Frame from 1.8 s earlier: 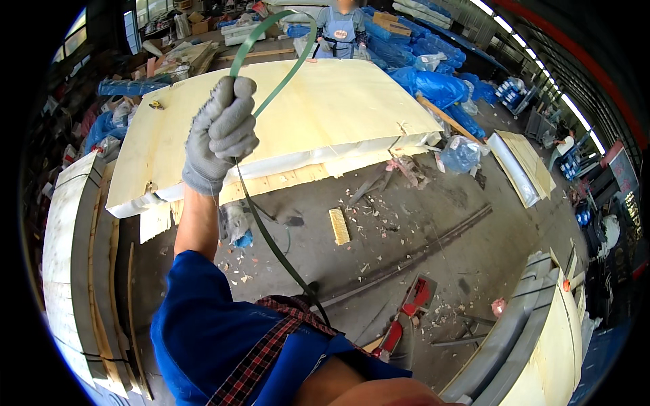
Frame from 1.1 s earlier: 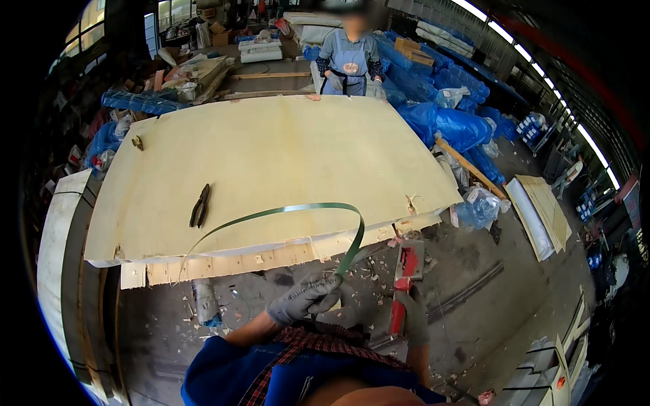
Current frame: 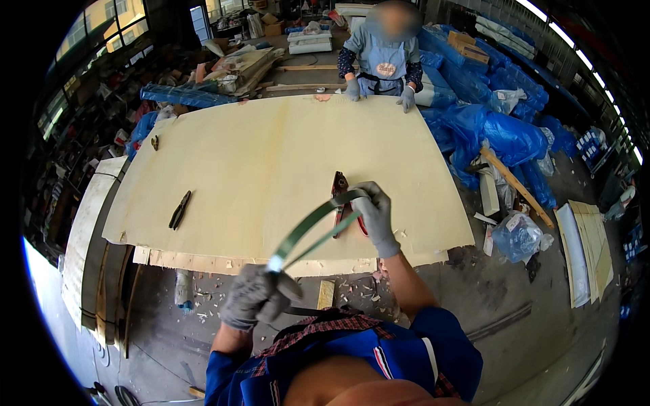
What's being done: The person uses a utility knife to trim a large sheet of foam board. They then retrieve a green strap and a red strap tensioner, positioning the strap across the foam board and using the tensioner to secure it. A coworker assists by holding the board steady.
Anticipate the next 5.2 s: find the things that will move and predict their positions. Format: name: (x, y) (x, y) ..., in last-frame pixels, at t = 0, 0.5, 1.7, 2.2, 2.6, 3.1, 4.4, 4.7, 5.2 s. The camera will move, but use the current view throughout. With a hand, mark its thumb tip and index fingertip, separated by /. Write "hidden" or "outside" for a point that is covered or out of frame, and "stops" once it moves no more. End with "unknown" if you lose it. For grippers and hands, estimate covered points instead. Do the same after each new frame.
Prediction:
green plastic strap: (315, 215) (196, 117) (321, 68) (258, 101) (323, 127) (351, 140) (436, 139) (436, 161) (429, 180)
left hand: (264, 278)/(289, 286) (108, 229)/(116, 231) (297, 196)/(311, 199) (300, 177)/(313, 176) (323, 143)/(335, 144) (339, 100)/(348, 101) (278, 227)/(265, 222) stops
right hand: (356, 193)/(353, 192) (481, 257)/(480, 258) (529, 52)/(533, 59) (358, 11)/(366, 10) (359, 168)/(358, 168) (377, 228)/(375, 235) (418, 181)/(406, 187) (430, 213)/(417, 220) (425, 238)/(416, 233)

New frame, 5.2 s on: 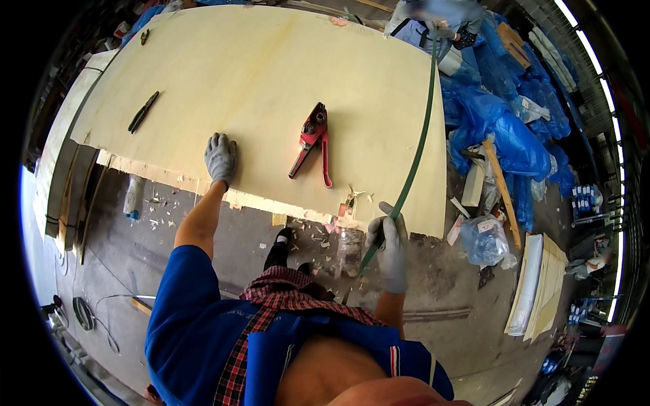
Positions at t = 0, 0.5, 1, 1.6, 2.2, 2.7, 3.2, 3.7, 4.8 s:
green plastic strap: (419, 152) (390, 135) (392, 126) (405, 130) (393, 123) stops
right hand: (389, 218)/(380, 207) (382, 179)/(373, 174) (375, 159)/(367, 160) (386, 162)/(380, 163) (375, 163)/(378, 166) stops

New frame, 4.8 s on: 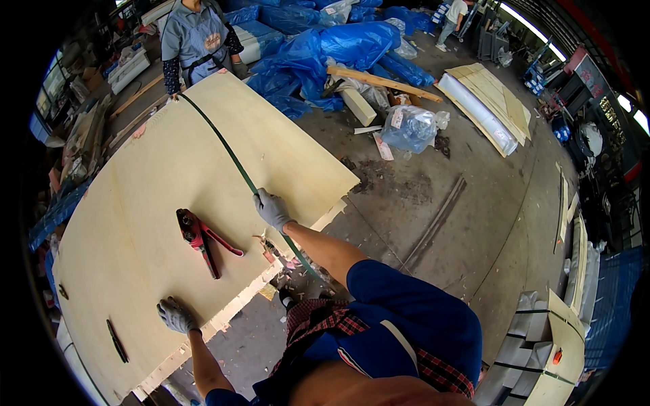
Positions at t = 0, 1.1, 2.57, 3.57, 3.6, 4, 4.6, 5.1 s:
green plastic strap: (234, 158) (231, 164) (236, 158) (239, 173) (241, 176) (244, 186) (240, 181) (250, 185)
left hand: (170, 299)/(163, 301) (171, 299)/(164, 302) (170, 299)/(161, 301) (172, 296)/(165, 299) (171, 296)/(165, 300) (172, 295)/(164, 299) (172, 296)/(164, 299) (181, 308)/(175, 305)
right hand: (255, 195)/(261, 196) (258, 195)/(262, 196) (255, 195)/(260, 196) (260, 193)/(266, 195) (260, 192)/(265, 195) (258, 193)/(263, 195) (259, 193)/(264, 194) (345, 189)/(342, 190)

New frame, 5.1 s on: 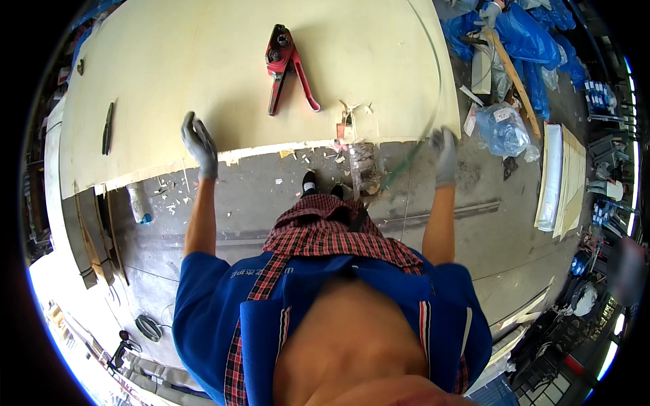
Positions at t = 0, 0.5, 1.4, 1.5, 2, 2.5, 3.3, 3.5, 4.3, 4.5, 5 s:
green plastic strap: (439, 91) (439, 91) (439, 91) (439, 91) (439, 91) (439, 91) (360, 74) (286, 54) (276, 64) (279, 62) (284, 63)
plastic-wrapped support log: (365, 168) (365, 168) (356, 167) (349, 168) (273, 174) stops
left hand: (202, 123)/(198, 116) (338, 183)/(344, 186) (345, 182)/(351, 177) (332, 185)/(341, 182) (256, 189)/(264, 190) (241, 180)/(230, 184) (373, 109)/(376, 110) (286, 103)/(286, 102) (275, 102)/(276, 98) (280, 101)/(281, 96) (285, 100)/(287, 100)
right hand: (445, 133)/(441, 130) (422, 154)/(404, 154) (395, 122)/(384, 125) (395, 122)/(383, 125) (399, 124)/(388, 128) (399, 123)/(386, 123) (405, 161)/(396, 157) (431, 176)/(439, 174) (357, 201)/(351, 207) (342, 199)/(338, 207) (368, 190)/(358, 192)

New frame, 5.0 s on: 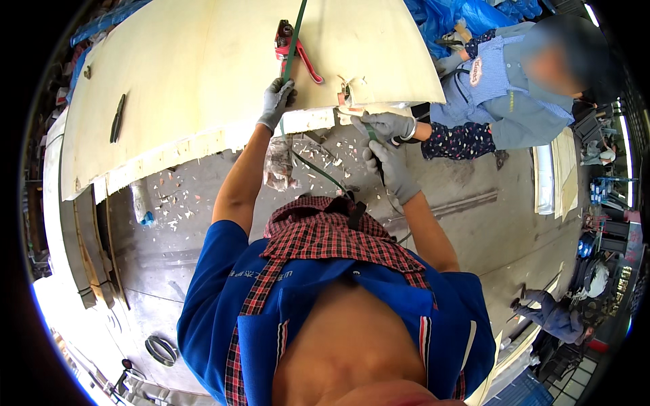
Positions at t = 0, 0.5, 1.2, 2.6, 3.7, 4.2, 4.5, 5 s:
green plastic strap: (291, 51) (345, 42) (352, 2) (347, 26) (313, 45) (327, 44) (334, 42) (340, 45)
left hand: (293, 82)/(294, 83) (349, 75)/(354, 68) (376, 39)/(359, 32) (354, 150)/(356, 151) (325, 64)/(337, 71) (339, 60)/(342, 61) (349, 59)/(352, 67) (355, 62)/(354, 70)
right hand: (375, 140)/(366, 146) (388, 70)/(378, 67) (380, 16)/(380, 17) (360, 38)/(344, 37) (351, 101)/(347, 100) (345, 37)/(341, 48) (352, 33)/(352, 43) (361, 38)/(353, 56)

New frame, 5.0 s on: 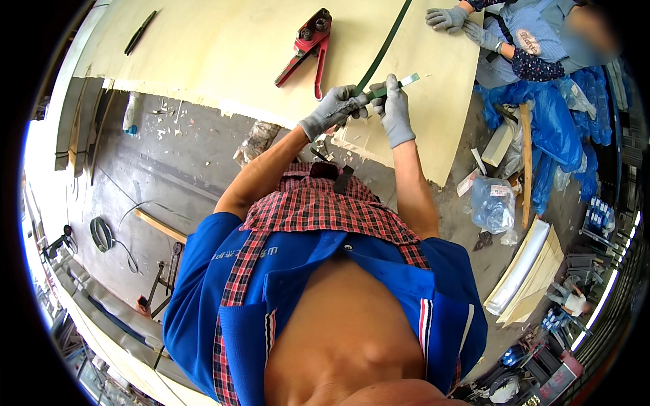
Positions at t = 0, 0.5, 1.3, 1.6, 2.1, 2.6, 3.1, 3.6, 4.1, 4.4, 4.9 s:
green plastic strap: (376, 64) (376, 64) (377, 57) (377, 57) (375, 54) (390, 40) (390, 34) (385, 38) (385, 48) (358, 78) (361, 59)
red strap tensioner: (310, 46) (310, 46) (310, 46) (310, 46) (310, 46) (313, 40) (295, 38) (284, 45) (286, 50) (371, 55) (383, 124)
left hand: (367, 98)/(364, 104) (365, 99)/(363, 106) (367, 97)/(364, 104) (367, 95)/(363, 104) (359, 99)/(359, 105) (356, 103)/(360, 98) (365, 106)/(366, 101) (363, 99)/(364, 103) (366, 111)/(362, 95) (358, 94)/(358, 95) (355, 94)/(353, 94)
right hand: (393, 74)/(373, 88) (389, 68)/(378, 82) (390, 71)/(378, 83) (389, 67)/(380, 79) (391, 38)/(400, 38) (288, 61)/(331, 38) (290, 40)/(293, 44) (287, 54)/(297, 53) (290, 58)/(290, 63) (374, 89)/(370, 85) (383, 141)/(378, 138)

